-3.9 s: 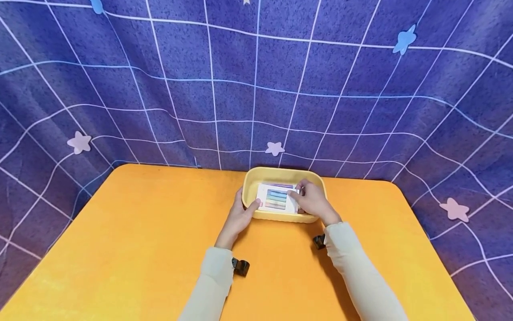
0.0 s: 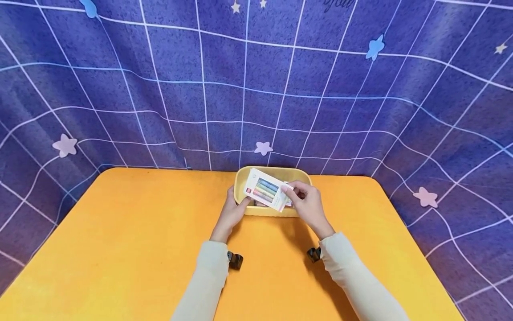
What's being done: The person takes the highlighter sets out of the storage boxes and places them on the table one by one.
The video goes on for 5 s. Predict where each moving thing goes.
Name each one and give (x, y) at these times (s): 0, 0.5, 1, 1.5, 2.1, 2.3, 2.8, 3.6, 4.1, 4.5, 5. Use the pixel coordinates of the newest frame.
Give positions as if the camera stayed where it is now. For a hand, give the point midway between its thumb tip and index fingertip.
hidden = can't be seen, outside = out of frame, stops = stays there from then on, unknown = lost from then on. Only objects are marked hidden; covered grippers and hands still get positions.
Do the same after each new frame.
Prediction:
white cardboard box of highlighters: (268, 190) (268, 193) (268, 199) (267, 204) (266, 209) (267, 211) (270, 213) (267, 227) (266, 231) (264, 234) (261, 236)
right hand: (277, 189) (279, 195) (281, 203) (279, 209) (279, 217) (280, 219) (282, 223) (276, 239) (275, 243) (272, 245) (268, 246)

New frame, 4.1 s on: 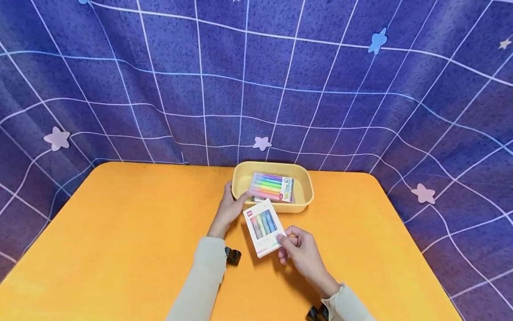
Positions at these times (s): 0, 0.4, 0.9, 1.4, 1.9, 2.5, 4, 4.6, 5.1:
white cardboard box of highlighters: (265, 227) (263, 230) (260, 233) (260, 233) stops
right hand: (273, 240) (271, 242) (267, 242) (265, 245) (264, 246) stops

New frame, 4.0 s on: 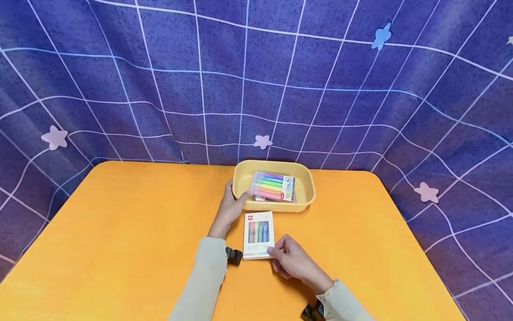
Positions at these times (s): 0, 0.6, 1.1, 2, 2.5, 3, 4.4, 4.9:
right hand: (266, 251) (266, 251) (264, 249) (261, 220) (273, 191) (283, 177) stops

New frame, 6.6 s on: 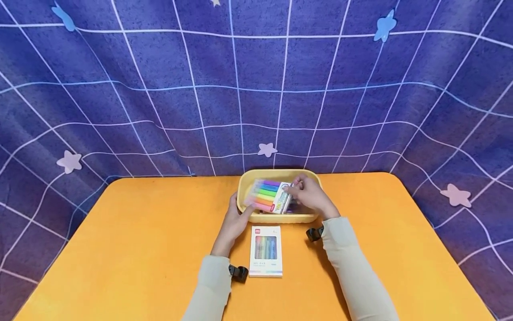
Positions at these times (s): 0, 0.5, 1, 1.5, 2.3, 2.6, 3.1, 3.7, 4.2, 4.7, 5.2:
clear pack of neon rainbow highlighters: (269, 196) (270, 196) (277, 194) (292, 190) (294, 198) (294, 207) (294, 223) (298, 242) (300, 250) (303, 256) (303, 255)
right hand: (284, 189) (281, 190) (288, 187) (307, 195) (308, 209) (308, 218) (307, 238) (310, 259) (311, 270) (312, 277) (310, 275)

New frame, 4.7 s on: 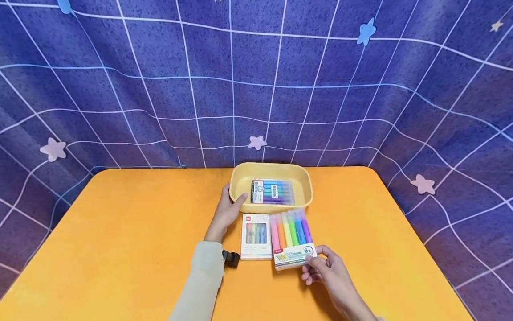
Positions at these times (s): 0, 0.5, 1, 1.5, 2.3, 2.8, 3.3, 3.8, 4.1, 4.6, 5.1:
right hand: (300, 257) (298, 256) (301, 259) (305, 261) (311, 260) (311, 252) (308, 214) (295, 192) (289, 188) (279, 181) (278, 180)

